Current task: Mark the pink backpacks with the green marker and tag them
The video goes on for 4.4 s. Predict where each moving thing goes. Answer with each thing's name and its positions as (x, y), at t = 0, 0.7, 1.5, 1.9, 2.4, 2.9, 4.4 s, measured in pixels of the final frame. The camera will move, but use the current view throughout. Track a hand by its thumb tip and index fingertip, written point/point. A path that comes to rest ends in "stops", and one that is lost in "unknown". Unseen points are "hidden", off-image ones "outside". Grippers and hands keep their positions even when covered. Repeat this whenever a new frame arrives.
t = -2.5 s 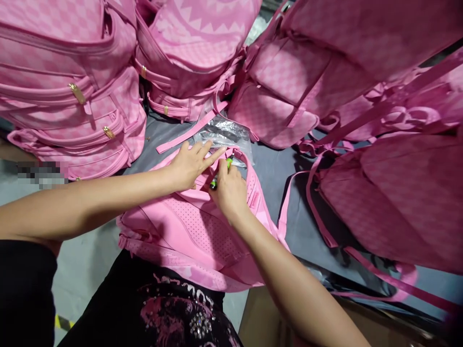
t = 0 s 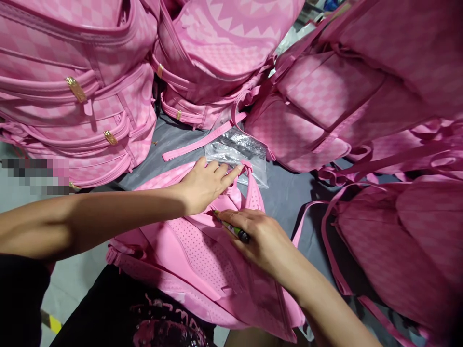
green marker: (231, 227) (226, 225) (222, 232) (195, 221) (199, 222) (191, 214) (249, 174)
pink backpack: (206, 255) (204, 254) (210, 265) (214, 268) (211, 261) (204, 257) (199, 244)
left hand: (214, 194)/(240, 166) (214, 191)/(241, 167) (181, 202)/(212, 155) (171, 197)/(203, 156) (169, 190)/(207, 158) (173, 187)/(204, 158) (170, 183)/(203, 158)
right hand: (228, 229)/(211, 219) (223, 226)/(209, 214) (214, 227)/(207, 216) (189, 221)/(186, 207) (192, 221)/(189, 207) (188, 215)/(187, 203) (253, 176)/(249, 171)

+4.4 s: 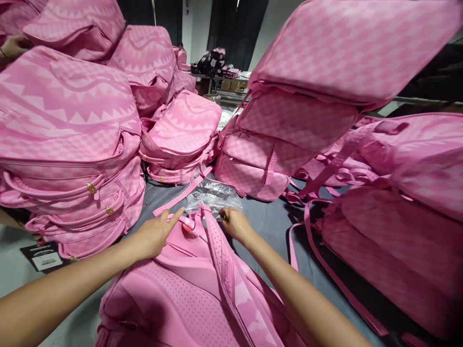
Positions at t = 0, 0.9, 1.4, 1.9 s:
green marker: (224, 215) (251, 214) (209, 268) (181, 264)
pink backpack: (192, 294) (190, 314) outside (188, 322)
black and pink tag: hidden (231, 213) (184, 261) hidden
left hand: (160, 236)/(183, 209) (164, 240)/(181, 209) (166, 260)/(169, 253) (155, 262)/(150, 233)
right hand: (227, 216)/(223, 212) (238, 213)/(239, 213) (211, 262)/(200, 259) (183, 256)/(179, 259)

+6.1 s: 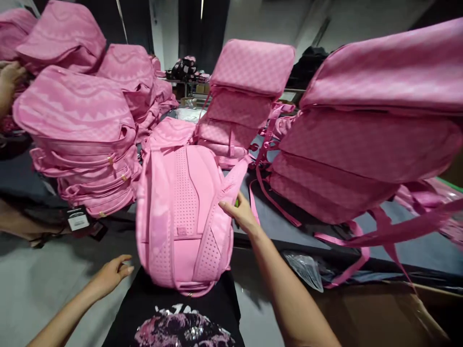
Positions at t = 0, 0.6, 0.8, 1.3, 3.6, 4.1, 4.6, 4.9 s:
green marker: (237, 202) (235, 215) (234, 219) (232, 228) hidden hidden (229, 212) (221, 215)
pink backpack: (185, 217) (191, 217) (188, 208) (178, 207) (182, 200) (181, 200) (204, 244) (206, 232)
left hand: (131, 248)/(131, 249) (215, 221)/(216, 212) (229, 199)/(220, 191) (204, 176)/(195, 170) (206, 193)/(205, 197) (209, 196)/(209, 190) unknown
right hand: (220, 202)/(222, 191) (226, 227)/(229, 220) (224, 226)/(228, 226) (216, 222)/(221, 226) unknown

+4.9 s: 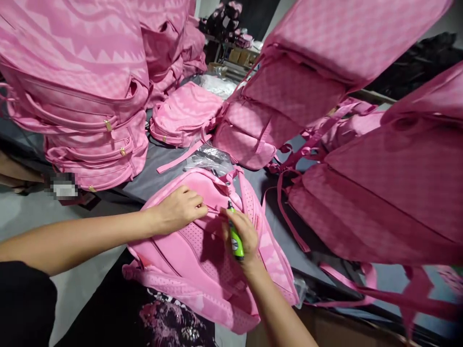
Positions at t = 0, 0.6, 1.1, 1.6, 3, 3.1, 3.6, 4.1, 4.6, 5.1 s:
green marker: (235, 234) (235, 232) (235, 227) (239, 215) (229, 208) (229, 211) (226, 210) (213, 209) (213, 208) (204, 205)
pink backpack: (210, 251) (210, 242) (205, 238) (208, 234) (211, 229) (210, 229) (209, 230) (216, 236) (218, 237) (220, 234)
left hand: (201, 210)/(200, 211) (208, 204)/(238, 173) (218, 197)/(250, 189) (220, 195)/(245, 181) (210, 190)/(233, 174) (210, 191)/(232, 174) (210, 190)/(232, 174) (191, 200)/(220, 168) (186, 188)/(216, 173) (186, 186)/(213, 173)
right hand: (227, 223)/(229, 211) (221, 231)/(222, 213) (226, 225)/(229, 211) (228, 213)/(223, 208) (222, 209)/(216, 202) (220, 207)/(214, 201) (217, 206)/(212, 201) (206, 206)/(202, 198) (205, 206)/(201, 199) (197, 203)/(192, 195)

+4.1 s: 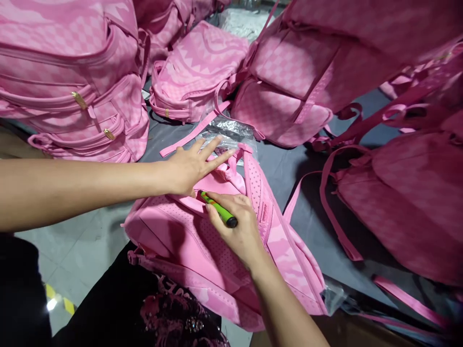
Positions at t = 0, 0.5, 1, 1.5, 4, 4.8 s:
green marker: (218, 209) (219, 206) (207, 202) (204, 198) hidden (246, 194)
pink backpack: (221, 241) (225, 243) (228, 239) (225, 234) (201, 234) (188, 246)
left hand: (193, 192)/(233, 150) (186, 178)/(227, 156) (187, 174)/(223, 156) (186, 171)/(220, 156) (175, 176)/(209, 159) (189, 178)/(203, 167)
right hand: (209, 204)/(204, 194) (208, 204)/(204, 193) (198, 199)/(191, 188) (195, 194)/(189, 184) (243, 160)/(241, 160) (233, 184)/(224, 182)

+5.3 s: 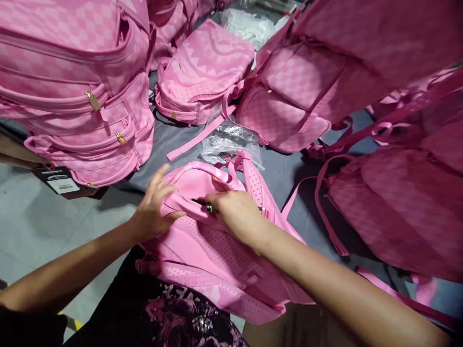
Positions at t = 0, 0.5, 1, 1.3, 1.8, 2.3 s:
green marker: (211, 207) (183, 183) (185, 196) (187, 197) (187, 195) (260, 220)
left hand: (185, 209)/(181, 184) (172, 204)/(167, 176) (176, 204)/(171, 182) (177, 206)/(170, 182) (177, 205)/(170, 181) (174, 202)/(168, 186)
right hand: (214, 207)/(210, 209) (183, 189)/(186, 189) (184, 201)/(183, 198) (180, 205)/(181, 201) (181, 201)/(179, 197) (240, 215)/(234, 215)

